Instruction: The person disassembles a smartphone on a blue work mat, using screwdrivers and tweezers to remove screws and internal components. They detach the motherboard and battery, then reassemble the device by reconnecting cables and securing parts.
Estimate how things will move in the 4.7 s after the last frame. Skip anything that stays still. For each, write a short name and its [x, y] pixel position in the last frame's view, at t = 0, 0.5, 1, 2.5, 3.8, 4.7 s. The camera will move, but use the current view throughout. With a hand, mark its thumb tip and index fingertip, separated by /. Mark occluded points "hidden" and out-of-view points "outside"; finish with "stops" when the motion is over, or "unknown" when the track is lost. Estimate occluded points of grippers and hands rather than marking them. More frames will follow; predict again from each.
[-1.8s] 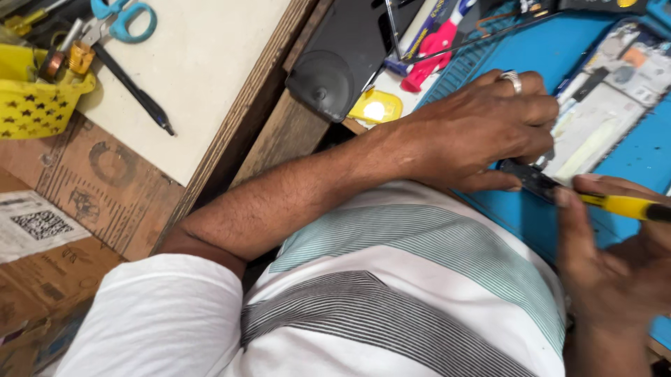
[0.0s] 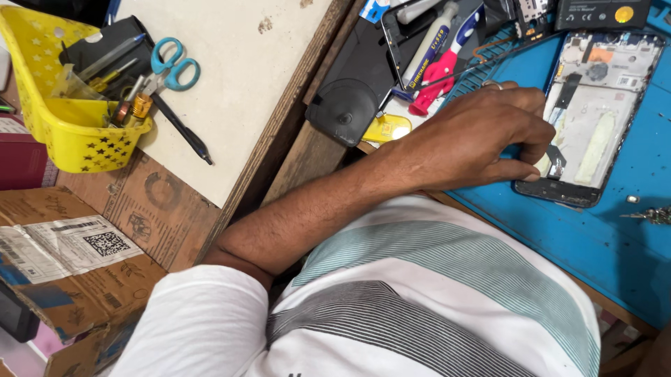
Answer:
yellow and black screwdriver: hidden outside [663, 211] outside outside outside
opened smartphone chassis: [590, 118] [587, 117] [602, 120] [615, 119] [614, 122] [607, 119]
left hand: [536, 180]/[515, 161] [544, 214]/[562, 175] [541, 215]/[560, 186] [549, 220]/[561, 192] [545, 218]/[555, 193] [568, 234]/[592, 198]

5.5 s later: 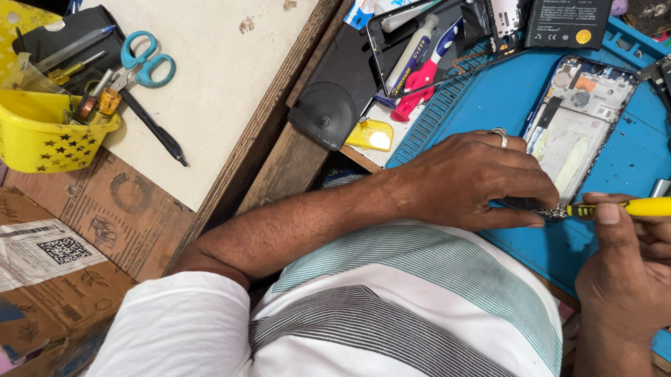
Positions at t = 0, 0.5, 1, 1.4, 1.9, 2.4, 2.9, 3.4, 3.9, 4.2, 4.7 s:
yellow and black screwdriver: [631, 208] [631, 209] [640, 208] [638, 212] [663, 217] [652, 222] [643, 232] [627, 241] [637, 234] [648, 229] [655, 223]
left hand: [538, 234]/[548, 208] [541, 220]/[546, 202] [529, 212]/[528, 200] [540, 204]/[565, 181] [538, 185]/[544, 175] [534, 195]/[573, 153] [533, 208]/[588, 157] [533, 209]/[585, 153] [533, 209]/[590, 142] [530, 203]/[592, 144] [523, 197]/[586, 165]
right hand: [608, 213]/[606, 215] [611, 213]/[604, 215] [625, 218]/[613, 220] [660, 236]/[631, 228] outside/[650, 231] [658, 253]/[639, 232] [631, 251]/[620, 237] [606, 240]/[609, 232] [616, 238]/[610, 231] [633, 242]/[621, 233] [637, 240]/[630, 232]

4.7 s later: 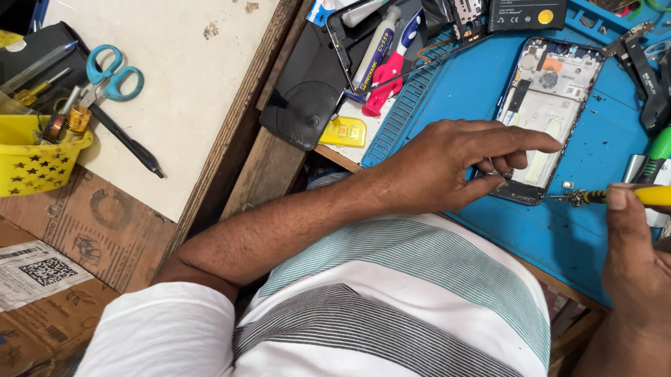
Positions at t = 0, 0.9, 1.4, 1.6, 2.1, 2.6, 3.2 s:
yellow and black screwdriver: [636, 196] [618, 196] [609, 196] [613, 191] [615, 188] [615, 190] [593, 195]
right hand: [621, 214]/[614, 206] [588, 209]/[595, 204] [569, 205]/[600, 196] [568, 202]/[592, 193] [558, 199]/[580, 193] [565, 199]/[587, 193] [551, 195]/[606, 184]

